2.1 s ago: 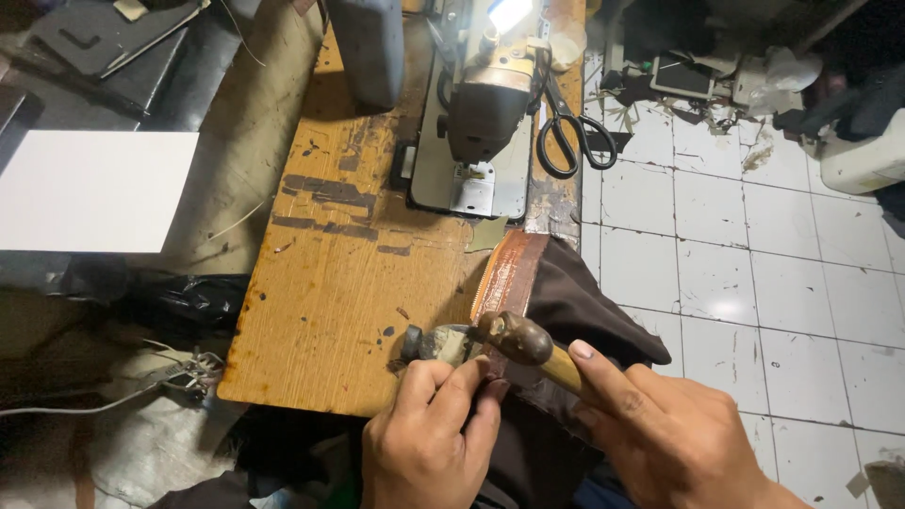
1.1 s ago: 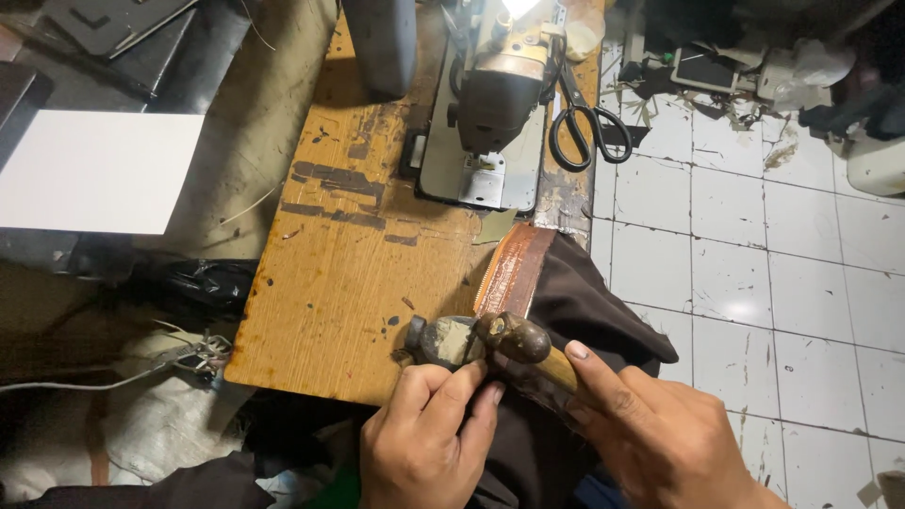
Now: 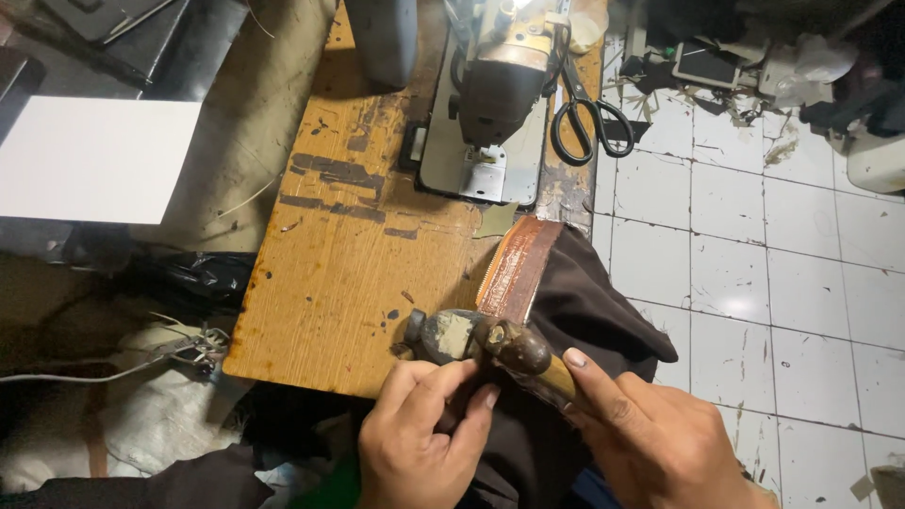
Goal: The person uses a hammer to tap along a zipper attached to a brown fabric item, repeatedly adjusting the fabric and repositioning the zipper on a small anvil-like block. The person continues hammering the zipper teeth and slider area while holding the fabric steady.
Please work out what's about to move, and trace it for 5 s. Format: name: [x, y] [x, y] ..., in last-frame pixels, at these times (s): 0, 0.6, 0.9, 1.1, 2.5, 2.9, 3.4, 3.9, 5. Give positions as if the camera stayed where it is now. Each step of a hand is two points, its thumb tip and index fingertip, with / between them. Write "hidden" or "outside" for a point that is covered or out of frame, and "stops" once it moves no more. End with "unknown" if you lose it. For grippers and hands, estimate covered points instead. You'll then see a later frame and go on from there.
ball-peen hammer with wooden handle: [547, 369] [544, 362] [545, 372] [547, 374] [542, 381] [540, 378] [547, 397] [534, 396] [549, 382]
brown fabric item with zipper: [564, 322] [565, 322] [563, 325] [560, 324] [564, 331] [563, 331] [561, 338] [550, 345] [564, 340]
left hand: [491, 385]/[476, 365] [492, 385]/[479, 363] [489, 384]/[479, 362] [489, 386]/[476, 363] [491, 390]/[475, 367] [486, 394]/[475, 375] [482, 401]/[475, 382] [481, 401]/[471, 383] [489, 390]/[478, 375]
right hand: [577, 405]/[578, 358] [581, 403]/[578, 356] [582, 406]/[579, 361] [579, 412]/[580, 366] [576, 415]/[575, 369] [579, 417]/[572, 367] [582, 426]/[579, 385] [578, 429]/[571, 391] [575, 410]/[577, 368]

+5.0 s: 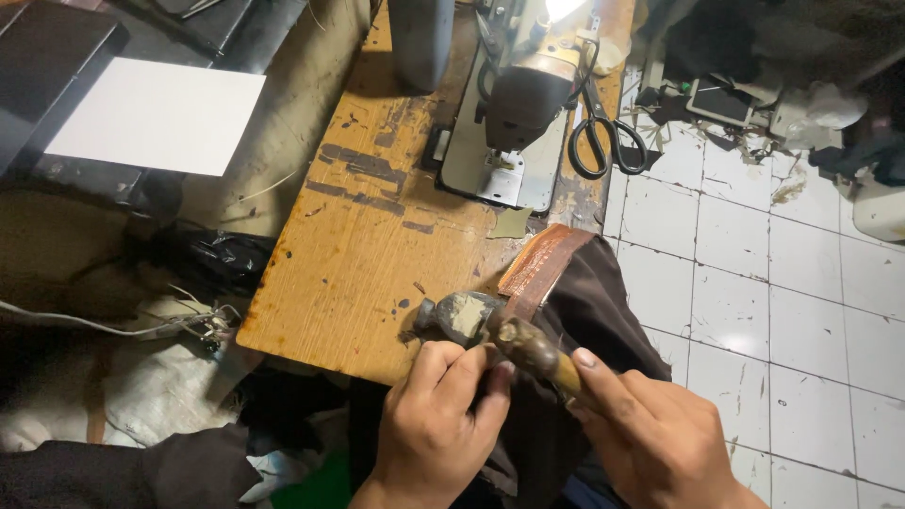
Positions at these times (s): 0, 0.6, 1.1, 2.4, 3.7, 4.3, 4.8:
ball-peen hammer with wooden handle: [556, 366] [551, 365] [554, 360] [602, 170] [562, 341] [554, 348] [551, 353]
brown fabric item with zipper: [574, 325] [582, 323] [577, 325] [543, 346] [557, 365] [554, 372] [551, 382]
right hand: [578, 396]/[584, 353] [577, 396]/[584, 355] [581, 397]/[588, 354] [540, 247]/[568, 231] [585, 382]/[592, 339] [582, 386]/[587, 347] [583, 391]/[589, 349]

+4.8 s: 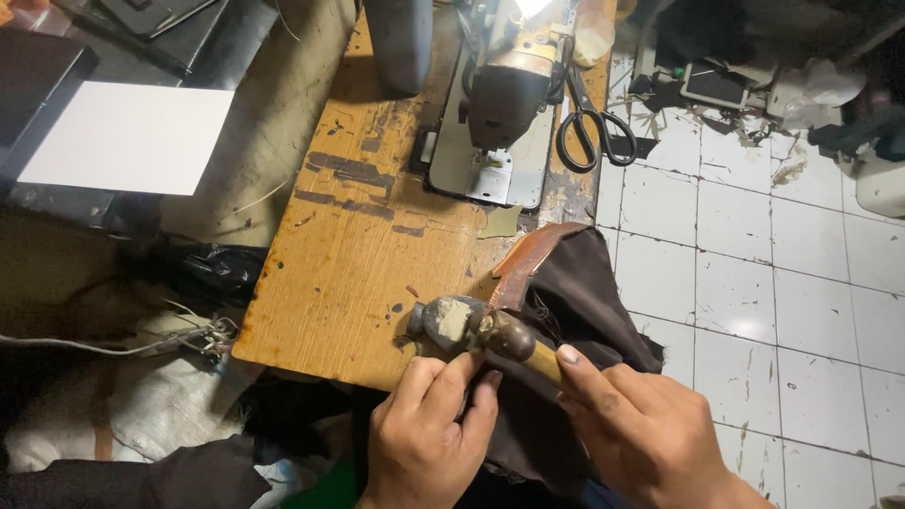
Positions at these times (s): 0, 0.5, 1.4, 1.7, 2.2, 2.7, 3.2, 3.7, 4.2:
ball-peen hammer with wooden handle: [537, 355] [542, 350] [549, 330] [572, 309] [627, 243] [620, 159] [629, 275] [557, 323] [558, 321]
brown fabric item with zipper: [537, 385] [541, 384] [522, 381] [522, 391] [520, 374] [533, 350] [547, 370] [535, 374] [535, 369]
left hand: [488, 370]/[479, 352] [491, 368]/[483, 350] [496, 397]/[466, 345] [464, 379]/[459, 346] [456, 379]/[453, 347] [468, 388]/[455, 347] [482, 367]/[477, 330] [486, 367]/[483, 327] [486, 368]/[485, 330]
right hand: [572, 392]/[574, 350] [573, 394]/[577, 348] [571, 378]/[581, 332] [576, 359]/[591, 327] [575, 293]/[598, 263] [564, 223]/[587, 207] [627, 348]/[636, 287] [589, 386]/[592, 327] [590, 382]/[597, 326]

